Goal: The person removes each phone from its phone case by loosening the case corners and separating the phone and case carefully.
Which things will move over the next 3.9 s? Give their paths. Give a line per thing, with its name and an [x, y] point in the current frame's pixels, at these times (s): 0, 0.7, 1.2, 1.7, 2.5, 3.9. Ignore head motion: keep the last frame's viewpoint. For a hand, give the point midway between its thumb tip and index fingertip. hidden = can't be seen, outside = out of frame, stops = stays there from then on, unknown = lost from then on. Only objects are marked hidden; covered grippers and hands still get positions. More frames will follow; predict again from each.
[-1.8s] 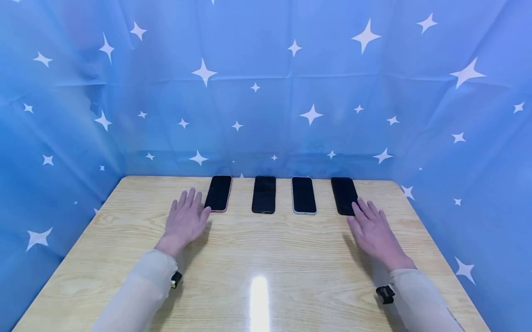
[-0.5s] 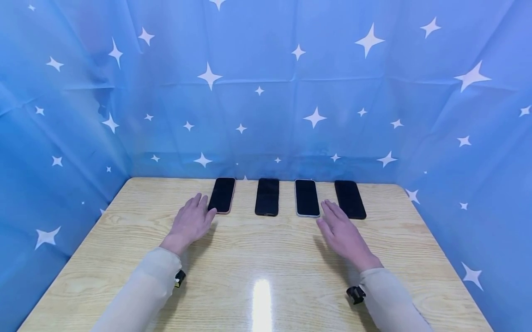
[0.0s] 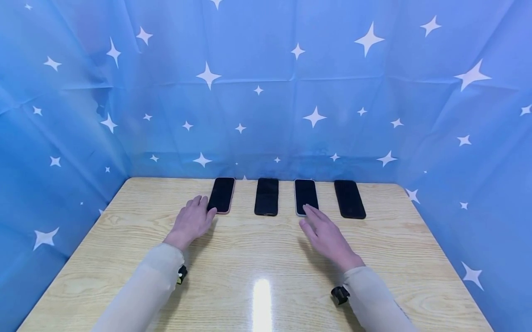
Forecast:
pink phone case: [221, 196] [221, 196] [221, 196] [223, 194] [223, 196] [242, 208]
black-screened phone with silver edge: [221, 196] [221, 196] [221, 196] [223, 193] [223, 196] [242, 208]
left hand: [216, 202] [219, 201] [226, 201] [229, 201] [225, 210] [240, 213]
right hand: [308, 213] [285, 217] [273, 220] [269, 220] [266, 217] [283, 206]

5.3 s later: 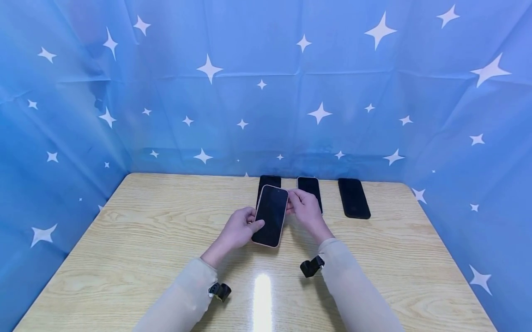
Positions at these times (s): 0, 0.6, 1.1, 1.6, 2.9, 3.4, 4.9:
pink phone case: [270, 217] [272, 219] [272, 222] [272, 223] [265, 217] [262, 208] [258, 201]
black-screened phone with silver edge: [270, 216] [272, 218] [272, 221] [272, 223] [265, 216] [262, 207] [258, 200]
left hand: [269, 223] [271, 229] [272, 230] [273, 230] [263, 225] [261, 216] [259, 208]
right hand: [294, 194] [293, 193] [293, 195] [292, 197] [286, 198] [282, 204] [277, 217]

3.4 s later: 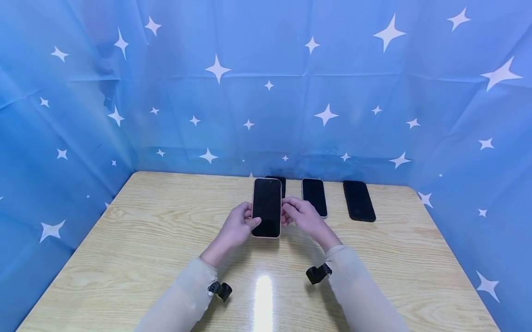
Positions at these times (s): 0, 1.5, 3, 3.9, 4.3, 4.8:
right hand: [287, 205] [282, 218] [281, 220] [280, 220] [282, 217] [282, 215]

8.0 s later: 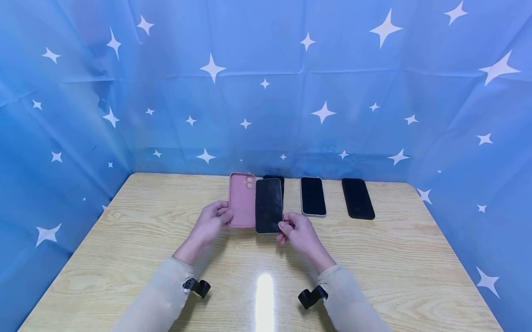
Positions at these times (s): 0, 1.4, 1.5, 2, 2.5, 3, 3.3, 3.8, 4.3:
pink phone case: [242, 200] [226, 193] [227, 192] stops
black-screened phone with silver edge: [269, 206] [269, 223] [268, 225] [268, 231] [267, 238] [267, 242] stops
left hand: [238, 209] [223, 200] [223, 199] [224, 196] stops
right hand: [286, 224] [286, 241] [286, 243] [285, 250] [284, 258] [283, 261] [283, 266] stops

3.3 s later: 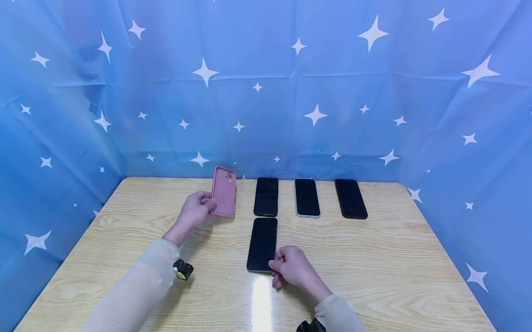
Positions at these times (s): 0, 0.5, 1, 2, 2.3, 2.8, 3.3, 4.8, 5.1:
left hand: [220, 199] [220, 199] [222, 198] [223, 198] [224, 197] [223, 198] [224, 198] [258, 199] [265, 200]
right hand: [278, 267] [278, 268] [281, 268] [286, 242] [286, 242] [288, 241] [291, 239] [299, 219] [298, 219]

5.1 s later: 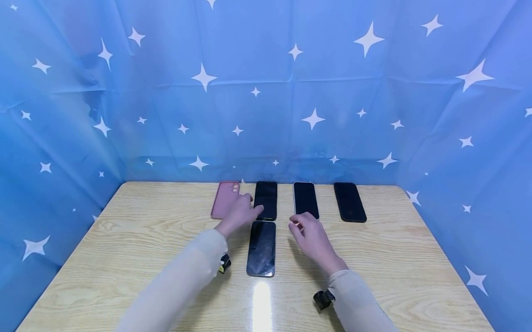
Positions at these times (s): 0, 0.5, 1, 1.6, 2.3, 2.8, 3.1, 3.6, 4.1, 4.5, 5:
phone in black case: [266, 200] [266, 200] [267, 200] [268, 199] [268, 198] [270, 202] [275, 209] [279, 213] [280, 217] stops
left hand: [263, 203] [272, 212] [274, 211] [275, 214] [269, 204] [266, 209] [270, 218] [273, 225] [273, 229] [273, 232] [277, 232]
right hand: [297, 223] [296, 223] [294, 223] [294, 223] [296, 214] [299, 208] [302, 201] [303, 198] stops

